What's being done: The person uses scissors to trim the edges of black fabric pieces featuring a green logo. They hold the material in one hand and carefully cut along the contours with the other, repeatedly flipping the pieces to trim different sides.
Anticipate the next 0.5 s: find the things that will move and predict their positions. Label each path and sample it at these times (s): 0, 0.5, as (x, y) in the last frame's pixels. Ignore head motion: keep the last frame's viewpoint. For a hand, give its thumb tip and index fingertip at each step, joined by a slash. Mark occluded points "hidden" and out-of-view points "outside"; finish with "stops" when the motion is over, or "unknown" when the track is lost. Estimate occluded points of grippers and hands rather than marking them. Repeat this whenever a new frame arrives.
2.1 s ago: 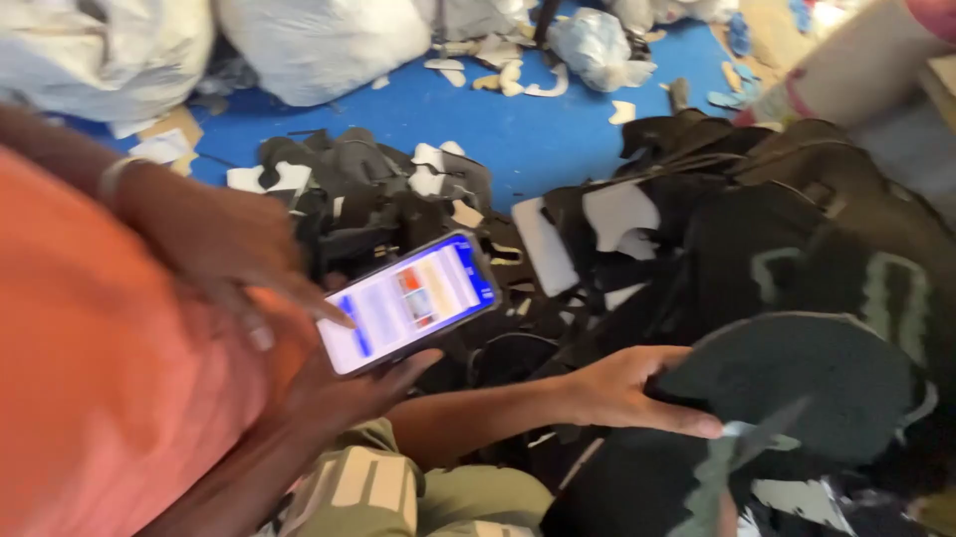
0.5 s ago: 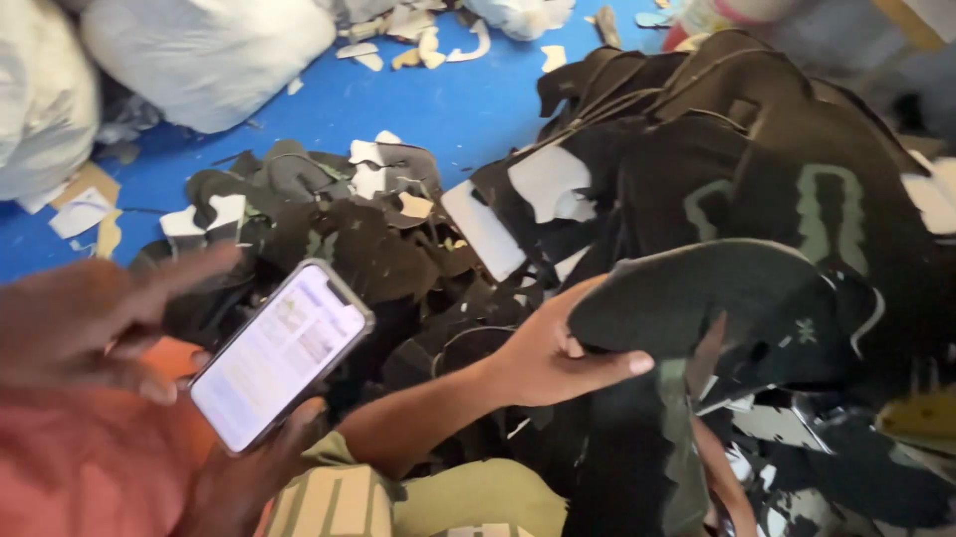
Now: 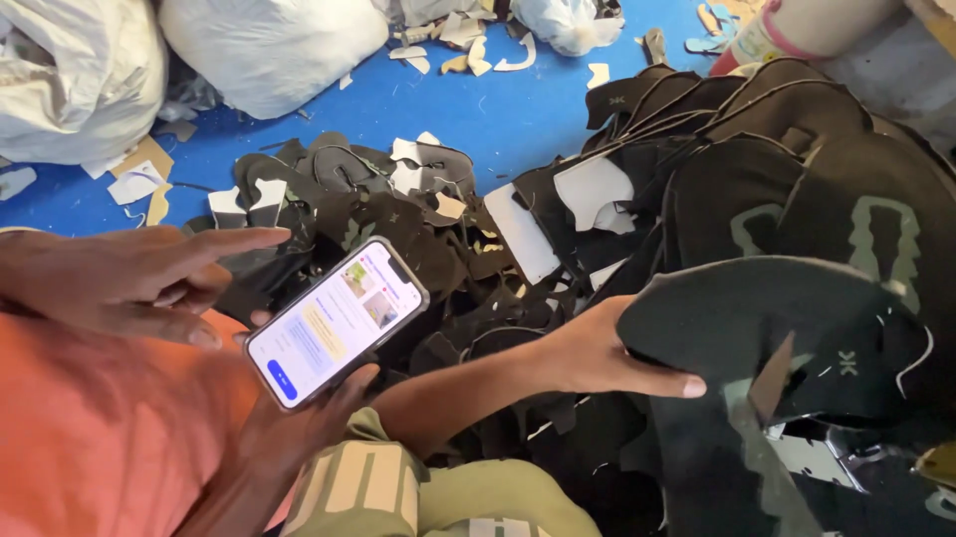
metal scissors: (766, 403) (703, 432)
black fabric piece with green logo: (754, 395) (721, 425)
left hand: (686, 377)/(707, 296) (658, 428)/(682, 378)
right hand: outside/(655, 515) (659, 536)/(639, 494)

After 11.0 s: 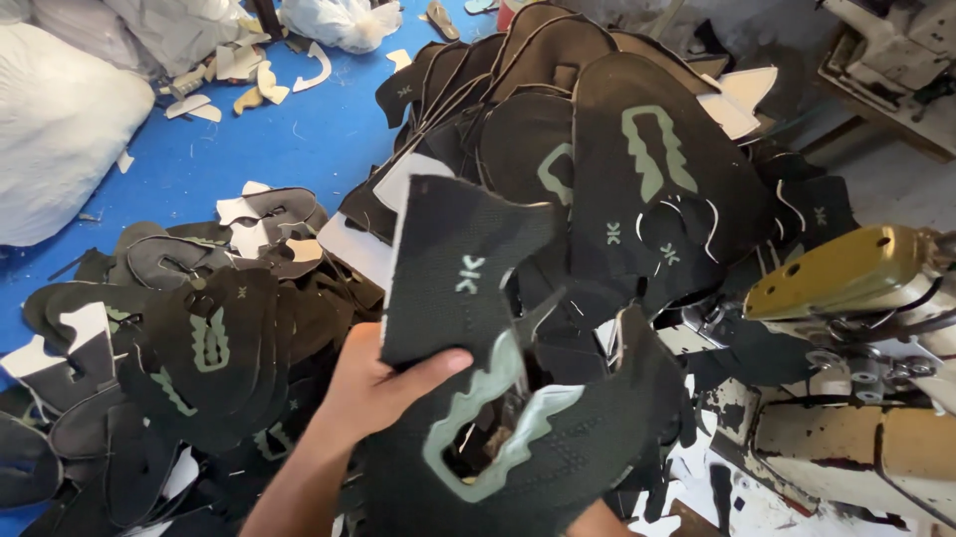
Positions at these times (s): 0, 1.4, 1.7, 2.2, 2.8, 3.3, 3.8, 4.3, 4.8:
metal scissors: hidden (593, 430) (585, 425) (584, 407) (559, 392) (549, 370) (556, 384) (547, 392) (551, 410)
black fabric piece with green logo: (500, 403) (279, 386) stops
black fabric piece with green logo: (657, 172) (698, 175) (560, 200) (544, 266) (497, 266) (492, 276) (505, 298) (490, 273) (518, 280)
left hand: (455, 369)/(454, 360) (643, 217)/(582, 121) (491, 254)/(455, 186) (481, 293)/(487, 264) (516, 368)/(510, 334) (519, 369)/(514, 347) (527, 394)/(524, 367) (498, 368)/(493, 335) (495, 360)/(489, 330)

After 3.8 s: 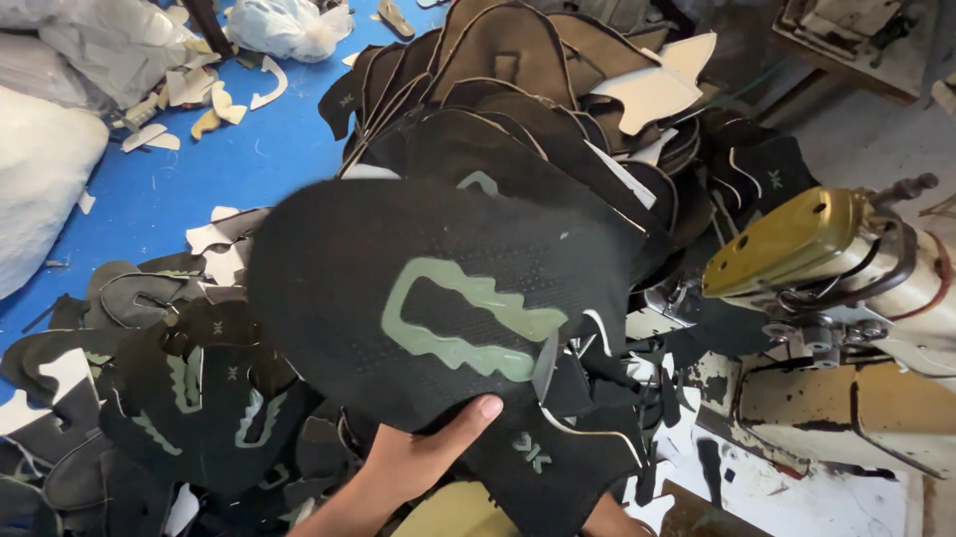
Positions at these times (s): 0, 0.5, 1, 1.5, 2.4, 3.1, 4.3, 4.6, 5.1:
metal scissors: (544, 376) (536, 384) (536, 405) (533, 432) (528, 435) (536, 437) (545, 446) (538, 374) (532, 427)
black fabric piece with green logo: (448, 313) (431, 289) (457, 294) (471, 302) (489, 326) (485, 331) (491, 356) (483, 338) (484, 368)
left hand: (490, 404)/(486, 376) (459, 380)/(454, 345) (453, 374)/(446, 342) (439, 372)/(432, 328) (452, 383)/(455, 354) (468, 399)/(465, 364) (474, 393)/(474, 343) (475, 393)/(467, 344) (441, 364)/(432, 315)
right hand: (521, 531)/(515, 515) (531, 437)/(522, 436) (504, 448)/(498, 428) (516, 491)/(524, 482) (514, 502)/(515, 480) (512, 491)/(507, 473) (518, 500)/(497, 414) (533, 488)/(514, 422) (512, 483)/(503, 474)

